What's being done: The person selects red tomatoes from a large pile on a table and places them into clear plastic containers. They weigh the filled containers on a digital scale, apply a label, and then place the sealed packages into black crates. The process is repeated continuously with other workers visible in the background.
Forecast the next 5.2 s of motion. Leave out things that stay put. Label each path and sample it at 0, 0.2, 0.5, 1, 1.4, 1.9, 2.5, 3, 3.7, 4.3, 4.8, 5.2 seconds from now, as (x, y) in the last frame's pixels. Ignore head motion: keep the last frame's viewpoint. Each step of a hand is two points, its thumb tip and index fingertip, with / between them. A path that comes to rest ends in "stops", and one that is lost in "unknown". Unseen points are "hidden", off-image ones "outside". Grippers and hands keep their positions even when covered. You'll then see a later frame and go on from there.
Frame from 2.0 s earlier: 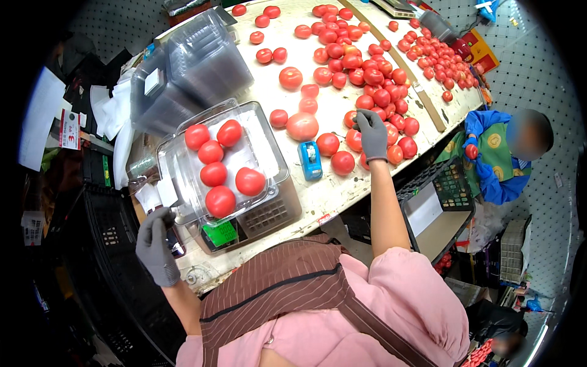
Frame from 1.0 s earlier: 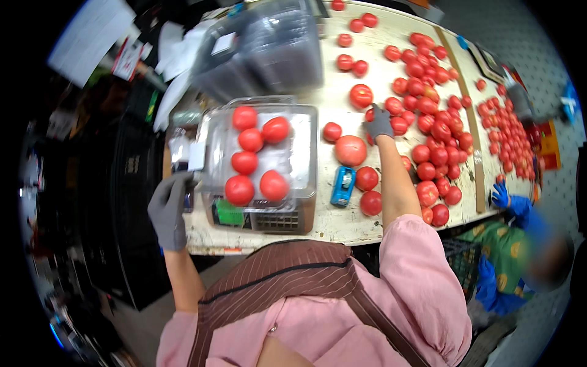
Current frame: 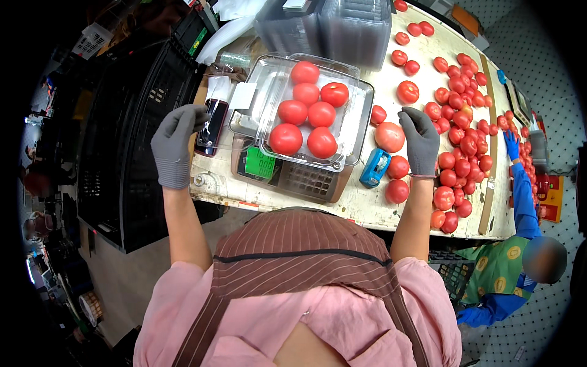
clear plastic clamshell container: (303, 114) (303, 114) (303, 114) (291, 109) (302, 91) (307, 98) (310, 99) (307, 95) (307, 95) (307, 99) (303, 96) (278, 145)
left hand: (188, 111)/(198, 105) (201, 108)/(209, 103) (205, 104)/(213, 99) (208, 82)/(209, 87) (286, 59)/(296, 48) (243, 114)/(245, 115) (241, 111)/(244, 114) (363, 168)/(368, 180) (373, 199)/(370, 200) (313, 87)/(308, 59) (293, 82)/(294, 87) (231, 141)/(258, 130)
right hand: (403, 117)/(403, 111) (397, 120)/(398, 114) (392, 120)/(393, 114) (342, 101)/(351, 94) (325, 122)/(325, 123) (358, 127)/(356, 128) (372, 133)/(372, 130) (372, 173)/(368, 174) (340, 226)/(341, 230) (300, 161)/(300, 168) (346, 125)/(344, 127) (331, 157)/(316, 146)

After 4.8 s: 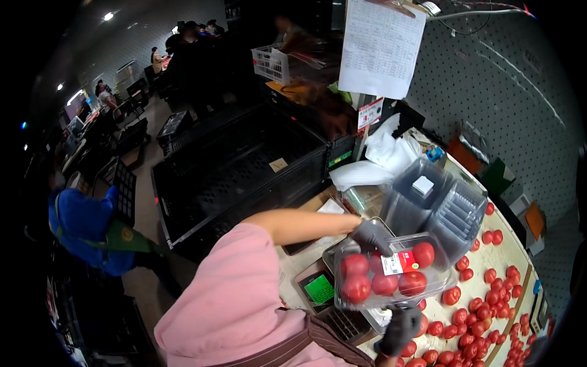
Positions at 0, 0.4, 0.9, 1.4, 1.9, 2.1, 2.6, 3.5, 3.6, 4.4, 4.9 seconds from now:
clear plastic clamshell container: (390, 272) (357, 299) (281, 223) (253, 149) (270, 164) (259, 160) (251, 154) stops
left hand: (390, 257)/(386, 257) (329, 273)/(349, 277) (251, 205)/(270, 201) (237, 141)/(248, 135) (269, 161)/(266, 145) (273, 173)/(278, 157) (282, 174)/(282, 159) (178, 227)/(182, 216) (180, 228)/(184, 217) (172, 197)/(179, 188) (168, 206)/(182, 187)
right hand: (402, 309)/(400, 309) (384, 328)/(380, 315) (298, 265)/(294, 258) (304, 238)/(300, 243) (296, 232)/(292, 238) (288, 237)/(286, 240) (290, 263)/(289, 266) (145, 220)/(142, 218) (138, 220)/(135, 215) (137, 179)/(138, 176) (139, 174)/(139, 175)

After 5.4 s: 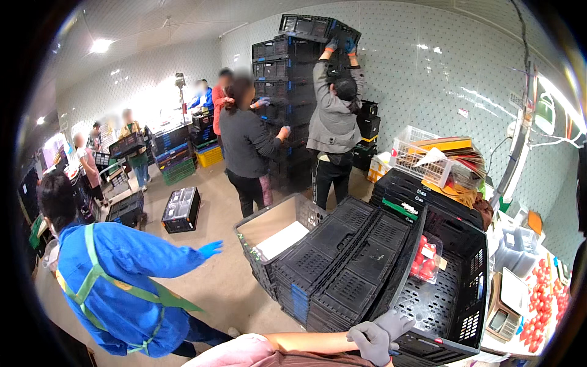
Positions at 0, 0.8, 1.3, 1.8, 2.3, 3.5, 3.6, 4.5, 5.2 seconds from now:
clear plastic clamshell container: hidden hidden hidden hidden hidden hidden hidden (532, 237) (526, 299)
white padding sheet: hidden hidden hidden hidden hidden hidden hidden (487, 246) (536, 266)
left hand: (398, 341)/(414, 319) (397, 348)/(413, 319) (392, 344)/(407, 317) (403, 347)/(413, 328) outside (495, 297)/(492, 295) (495, 299)/(492, 297) (476, 260)/(476, 256) (534, 284)/(532, 282)
right hand: (354, 332)/(354, 333) (352, 328)/(352, 327) (347, 328)/(347, 327) (360, 354)/(362, 354) outside (537, 264)/(537, 261) (534, 261)/(535, 258) (540, 242)/(541, 242) (521, 317)/(521, 313)

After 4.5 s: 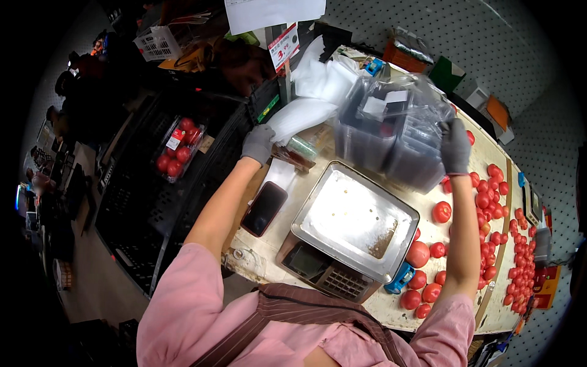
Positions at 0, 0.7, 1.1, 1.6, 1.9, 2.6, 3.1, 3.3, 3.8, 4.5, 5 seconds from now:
clear plastic clamshell container: (413, 108) (365, 238) (366, 233) (351, 219) (356, 225) (353, 220) (353, 224) (350, 222) (349, 220) (348, 225) (355, 226)
white padding sheet: (298, 116) (393, 180) (374, 233) (366, 230) (371, 238) (371, 233) (371, 233) (368, 228) (365, 232) (365, 234) (371, 238)
red tomato: hidden (450, 246) (450, 246) (450, 246) (450, 246) (450, 246) (452, 254) (432, 240) (376, 210) stops
red tomato: hidden hidden (462, 241) (462, 241) (462, 241) (459, 243) (458, 244) (435, 207) (400, 215) stops
red tomato: hidden (455, 228) (455, 228) (455, 228) (455, 228) (455, 228) (455, 228) (455, 228) (455, 228) (450, 225) (449, 248)
left hand: (270, 140)/(270, 133) (382, 225)/(381, 217) (374, 255)/(375, 242) (358, 239)/(369, 221) (362, 239)/(373, 224) (356, 236)/(367, 221) (355, 243)/(365, 227) (360, 258)/(375, 236) (352, 266)/(373, 241) (355, 268)/(373, 243) (363, 258)/(379, 235)
right hand: (440, 125)/(444, 126) (342, 280)/(342, 272) (369, 307)/(373, 303) (435, 296)/(449, 293) (434, 272)/(446, 268) (442, 237)/(457, 227) (455, 242)/(463, 237) (435, 221)/(441, 202) (430, 201)/(435, 196) (440, 231)/(456, 217) (454, 232)/(467, 228)

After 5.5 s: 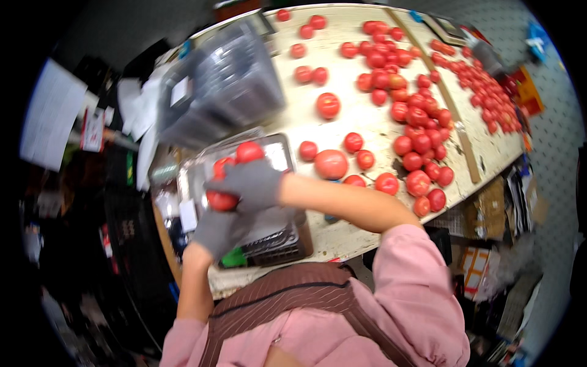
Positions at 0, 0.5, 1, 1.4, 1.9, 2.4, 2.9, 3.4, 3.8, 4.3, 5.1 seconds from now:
red tomato: (331, 132) (255, 183) (255, 183) (255, 183) (255, 183) (255, 183) (255, 183) (255, 183) (255, 183) hidden hidden
red tomato: (365, 83) (365, 83) (364, 87) (370, 109) (236, 228) (233, 229) (233, 229) (233, 229) (233, 229) hidden hidden
red tomato: (380, 79) (380, 79) (377, 77) (368, 85) (321, 134) (253, 210) (253, 210) (253, 210) (253, 210) hidden hidden
red tomato: (353, 142) (353, 142) (353, 142) (353, 142) (353, 142) (352, 132) (259, 234) (262, 228) (262, 228) hidden hidden
small red tomato: (379, 97) (379, 97) (379, 97) (360, 126) (350, 125) stops
left hand: (243, 233)/(243, 211) (247, 233)/(244, 217) (243, 224)/(242, 210) (228, 221)/(224, 209) (182, 222)/(175, 204) (182, 228)/(172, 211) (178, 240)/(166, 226) (164, 213)/(155, 207) (149, 196)/(151, 199) (194, 145)/(188, 143) (198, 230)/(198, 225)
right hand: (237, 208)/(211, 187) (314, 114)/(316, 95) (358, 95)/(363, 85) (356, 97)/(368, 80) (247, 215)/(237, 209) (344, 141)/(349, 123) (270, 235)/(265, 228) (314, 167)/(316, 158) (272, 170)/(277, 154) (254, 201)/(259, 192) (306, 168)/(296, 167)

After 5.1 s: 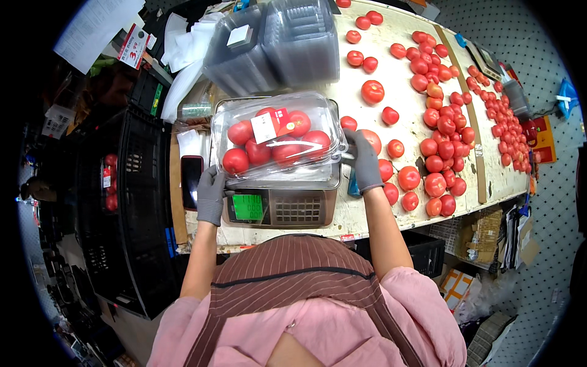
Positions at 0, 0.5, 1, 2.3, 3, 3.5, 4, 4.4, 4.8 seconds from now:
clear plastic clamshell container: (278, 136) (275, 139) (271, 136) (271, 136) (275, 141) (256, 161) (257, 191) (94, 190) (101, 174)
left hand: (221, 171)/(221, 167) (222, 175)/(224, 174) (217, 171)/(226, 176) (371, 207)/(369, 206) (280, 120)/(270, 106) (218, 159)/(249, 146) (201, 209)/(220, 187) (73, 227)/(81, 201) (85, 192)/(88, 177)
right hand: (353, 136)/(341, 134) (336, 151)/(333, 153) (359, 159)/(353, 159) (336, 238)/(336, 239) (277, 189)/(283, 190) (315, 185)/(328, 195) (257, 210)/(257, 212) (228, 217)/(236, 227) (217, 207)/(228, 218)

